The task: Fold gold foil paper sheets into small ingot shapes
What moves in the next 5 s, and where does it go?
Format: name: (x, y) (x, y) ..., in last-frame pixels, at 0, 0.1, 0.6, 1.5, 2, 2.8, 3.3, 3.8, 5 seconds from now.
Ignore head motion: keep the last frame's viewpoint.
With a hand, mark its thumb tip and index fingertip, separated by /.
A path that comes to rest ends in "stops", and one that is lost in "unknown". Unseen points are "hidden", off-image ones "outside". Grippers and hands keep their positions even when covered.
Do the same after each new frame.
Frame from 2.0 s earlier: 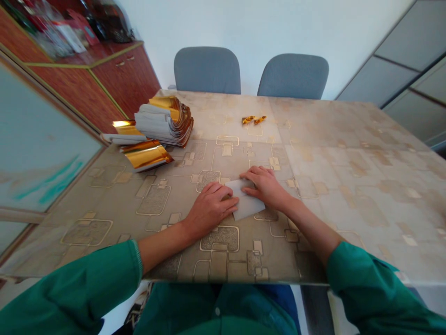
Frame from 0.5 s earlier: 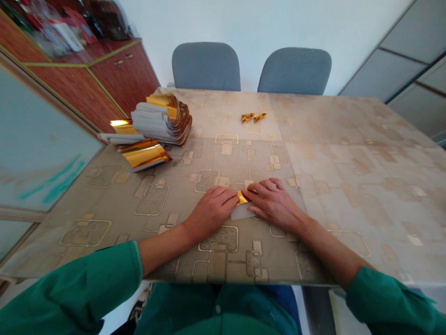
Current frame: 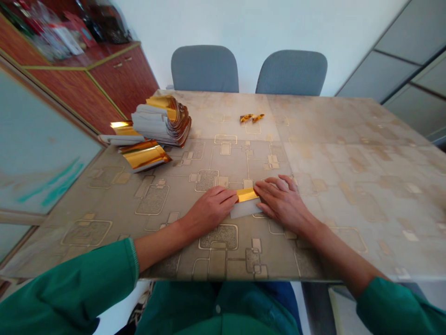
gold foil paper sheet with white backing: (245, 200) (246, 200) (244, 200) (245, 196) (246, 192) (250, 191) stops
left hand: (235, 205)/(240, 200) (234, 206)/(241, 201) (238, 218)/(243, 208) (239, 212)/(244, 211) (244, 208)/(244, 208) (246, 204)/(246, 207) (251, 205)/(247, 204) (250, 203)/(243, 200) (251, 201)/(243, 199)
right hand: (257, 202)/(253, 189) (254, 201)/(252, 190) (250, 213)/(246, 204) (249, 214)/(246, 206) (257, 208)/(249, 203) (255, 207)/(254, 210) (254, 209)/(256, 212) (254, 207)/(258, 212) (258, 217)/(251, 209)

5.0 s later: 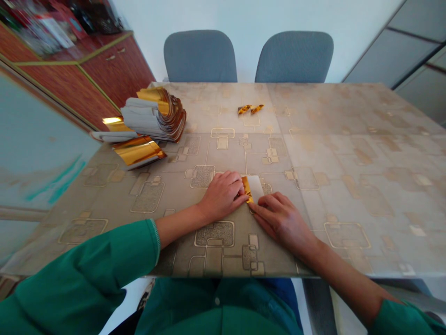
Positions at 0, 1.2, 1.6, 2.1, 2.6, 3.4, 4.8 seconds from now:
gold foil paper sheet with white backing: (250, 188) (250, 187) (250, 187) (248, 186) (249, 184) (241, 189) (239, 188)
left hand: (249, 196)/(240, 195) (248, 195)/(238, 193) (240, 198)/(243, 195) (243, 208)/(250, 201) (248, 198)/(243, 201) (235, 226)/(242, 205) (237, 225)/(247, 207)
right hand: (255, 213)/(249, 205) (258, 214)/(250, 206) (256, 214)/(249, 206) (259, 209)/(251, 204) (256, 206)/(257, 201) (247, 199)/(247, 201) (245, 200)/(238, 197)

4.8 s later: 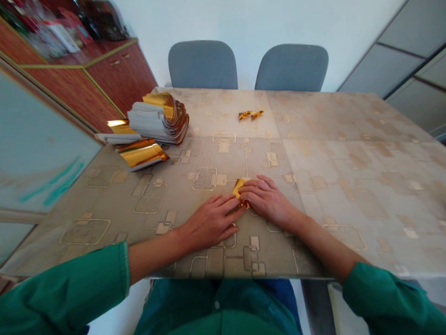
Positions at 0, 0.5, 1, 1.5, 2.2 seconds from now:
gold foil paper sheet with white backing: (240, 190) (240, 190) (241, 191) (238, 197) (240, 200)
left hand: (238, 227)/(247, 209) (238, 226)/(247, 210) (239, 228)/(245, 209) (228, 213)/(233, 204) (231, 216)/(238, 205)
right hand: (246, 202)/(239, 200) (247, 204)/(234, 198) (252, 207)/(244, 206) (247, 211)/(236, 207) (247, 199)/(240, 191)

